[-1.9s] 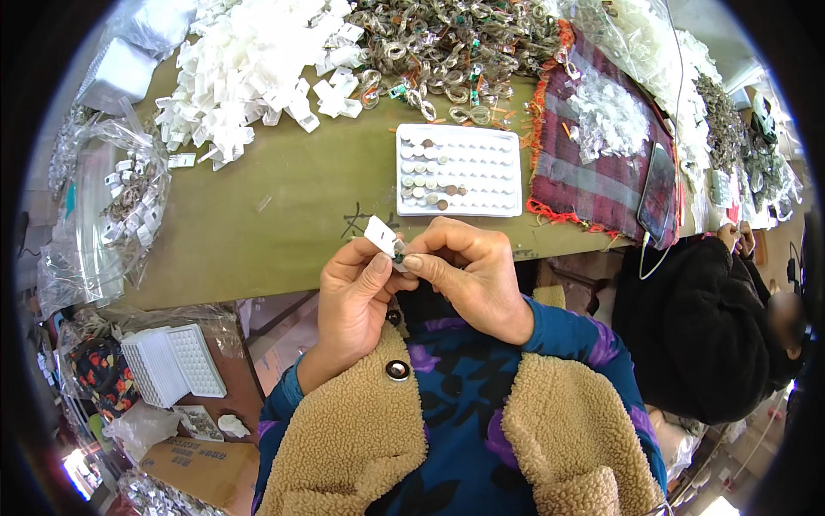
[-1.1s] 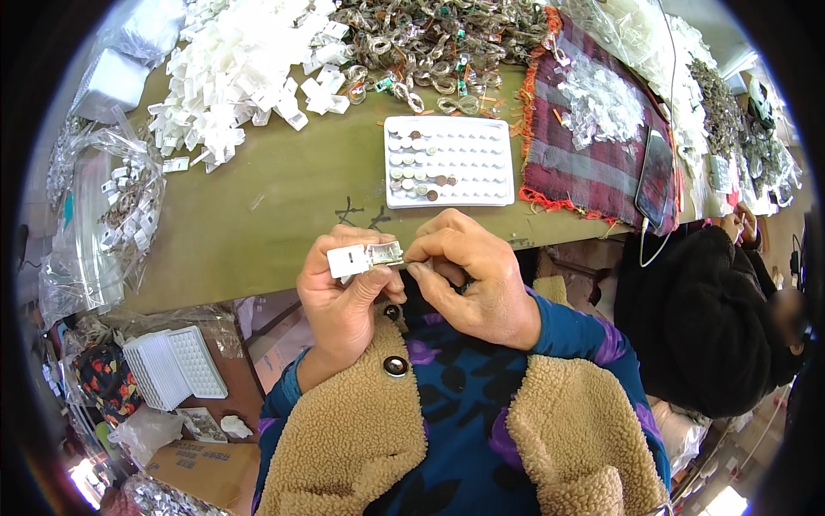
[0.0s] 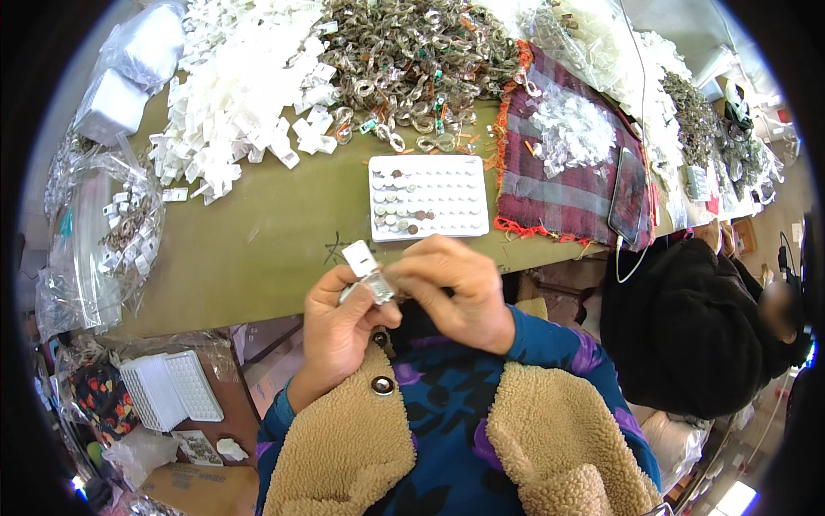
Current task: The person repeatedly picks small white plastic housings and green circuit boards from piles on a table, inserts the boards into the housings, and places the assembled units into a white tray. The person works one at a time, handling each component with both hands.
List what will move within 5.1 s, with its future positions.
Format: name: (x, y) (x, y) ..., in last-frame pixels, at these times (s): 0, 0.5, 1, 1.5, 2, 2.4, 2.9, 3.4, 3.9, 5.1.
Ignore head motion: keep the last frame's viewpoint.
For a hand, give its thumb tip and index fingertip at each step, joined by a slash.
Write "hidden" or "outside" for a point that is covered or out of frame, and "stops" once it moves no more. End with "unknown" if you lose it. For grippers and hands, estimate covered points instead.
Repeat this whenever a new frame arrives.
white hinged plastic housing: (369, 271) (310, 239) (320, 238) (344, 242) (345, 246) (340, 247) (337, 238) (344, 244) (344, 241) (327, 248)
small white plastic housing: (346, 294) (339, 285) (332, 276) (326, 268) (324, 276) (319, 272) (319, 269) (320, 266) (325, 270) hidden
coiled LED wire with green circuit board: (394, 286) (335, 228) (333, 228) (354, 234) (354, 234) (354, 233) (351, 225) (358, 230) hidden hidden
silver button battery: hidden hidden (419, 224) (388, 241) (346, 262) (352, 262) (346, 258) hidden hidden hidden
silver button battery: hidden hidden hidden hidden hidden hidden (403, 234) (366, 244) (344, 252) hidden
left hand: (359, 283)/(373, 267) (301, 252)/(319, 228) (312, 251)/(329, 229) (333, 259)/(350, 235) (333, 266)/(345, 250) (339, 259)/(347, 250) (329, 243)/(349, 236) (336, 245)/(354, 245) (339, 260)/(352, 242) (299, 244)/(332, 234)
right hand: (413, 272)/(404, 262) (429, 223)/(428, 209) (442, 236)/(423, 210) (402, 244)/(396, 232) (366, 262)/(342, 236) (395, 250)/(378, 216) (421, 249)/(418, 233) (380, 250)/(373, 239) (360, 256)/(347, 243) (337, 270)/(325, 243)

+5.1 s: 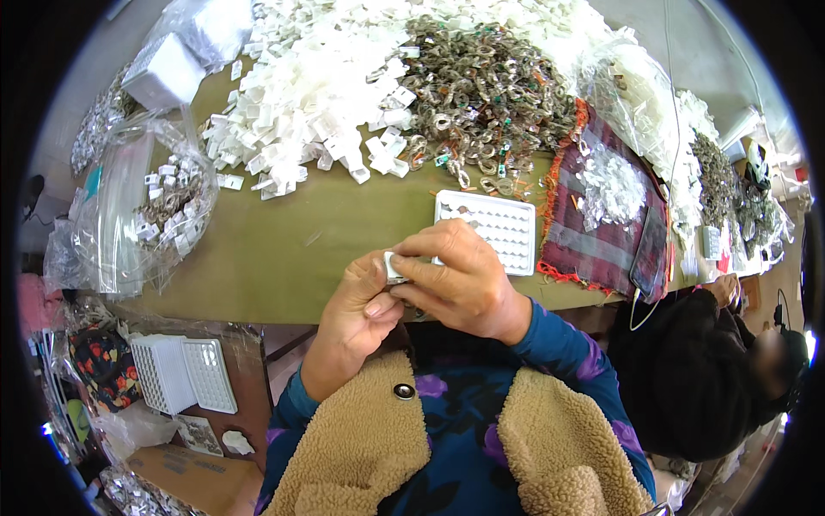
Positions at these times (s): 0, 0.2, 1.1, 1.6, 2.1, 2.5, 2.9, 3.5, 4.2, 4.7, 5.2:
white hinged plastic housing: (394, 267) (387, 269) (356, 246) (351, 249) (349, 251) (355, 246) (400, 256) (410, 277) (415, 284) (415, 294) (413, 293)
small white plastic housing: hidden hidden hidden hidden hidden hidden hidden (383, 276) (383, 290) stops
coiled LED wire with green circuit board: hidden hidden (375, 256) (374, 269) (373, 273) (378, 270) (415, 251) (409, 255) (402, 259) stops
small clear plastic tab: hidden hidden hidden hidden hidden (577, 235) (525, 264) (422, 265) (421, 275) (422, 285) (420, 284)
left hand: (364, 259)/(394, 254) (358, 253)/(386, 257) (333, 236)/(362, 232) (327, 238)/(356, 239) (326, 240)/(353, 243) (332, 236)/(358, 237) (378, 254)/(398, 237) (394, 271)/(412, 261) (405, 284)/(415, 269) (408, 290)/(416, 280) (405, 289)/(415, 276)
right hand: (403, 290)/(401, 264) (416, 302)/(428, 285) (590, 242)/(591, 235) (571, 246)/(573, 238) (594, 243)/(594, 235) (586, 245)/(586, 236) (528, 263)/(531, 257) (429, 271)/(431, 264) (437, 285)/(432, 281) (436, 304)/(430, 287) (434, 294)/(426, 285)

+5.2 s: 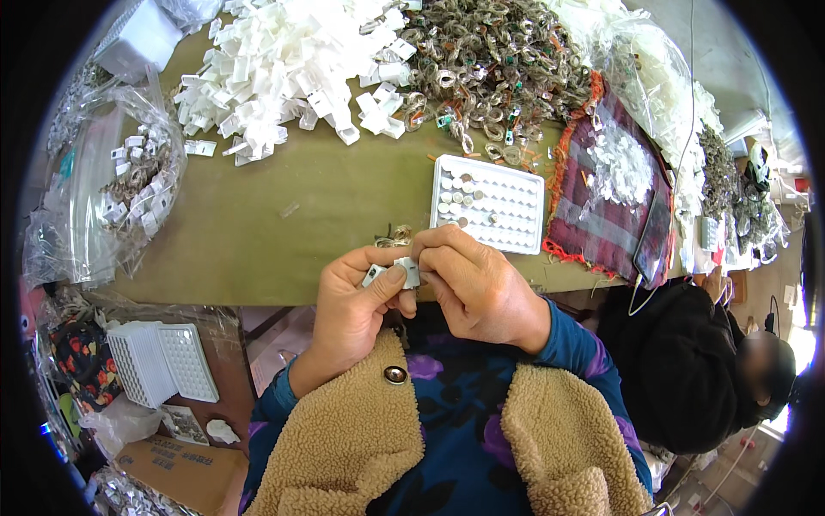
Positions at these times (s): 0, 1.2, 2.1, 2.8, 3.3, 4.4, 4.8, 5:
white hinged plastic housing: (407, 272) (407, 281) (375, 283) (375, 202) hidden (382, 253) stops
white hinged plastic housing: hidden hidden hidden hidden hidden (337, 149) (375, 205) (370, 218)
small white plastic housing: (373, 275) (366, 267) hidden (310, 233) (319, 256) hidden hidden (332, 255)
coiled LED wire with green circuit board: (398, 235) (398, 244) (420, 283) (391, 218) (293, 232) stops
coiled LED wire with green circuit board: hidden hidden (402, 293) (433, 226) (383, 252) (397, 251) (408, 243) (414, 248)
left hand: (398, 268)/(410, 251) (383, 256)/(400, 246) (339, 240)/(374, 224) (336, 209)/(340, 191) (352, 229)/(351, 222) (330, 163)/(328, 162) (359, 252)/(371, 234) (361, 245)/(359, 227)
right hand: (432, 274)/(424, 264) (413, 261)/(417, 252) (434, 292)/(412, 281) (397, 217)/(397, 206) (371, 231)/(368, 221) (380, 224)/(383, 211) (395, 180)/(397, 178) (390, 185)/(391, 181)

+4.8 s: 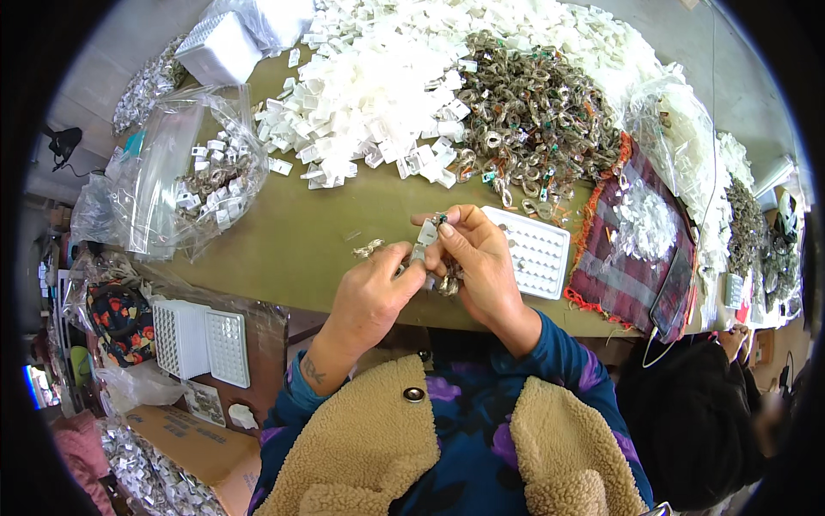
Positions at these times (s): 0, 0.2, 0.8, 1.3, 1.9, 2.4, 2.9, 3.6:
white hinged plastic housing: (424, 241) (419, 251) (381, 252) (382, 246) (383, 247) (380, 238) (367, 243) (369, 245)
small white plastic housing: hidden (383, 277) (356, 271) (363, 271) (363, 261) (364, 254) (354, 256) (358, 261)
coiled LED wire with green circuit board: (447, 276) (452, 281) (449, 291) (436, 290) (404, 257) (429, 273) stops
left hand: (406, 279)/(418, 265) (408, 272)/(409, 257) (379, 262)/(379, 247) (386, 260)/(383, 245) (376, 254)/(384, 240) (374, 248)/(382, 239) (378, 250)/(371, 235) (367, 246)/(375, 242)
right hand: (443, 222)/(445, 221) (439, 226)/(440, 223) (420, 245)/(423, 240) (411, 243)/(413, 240) (404, 257)/(410, 254) (401, 273)/(402, 256) (405, 271)/(403, 251) (410, 270)/(409, 258)

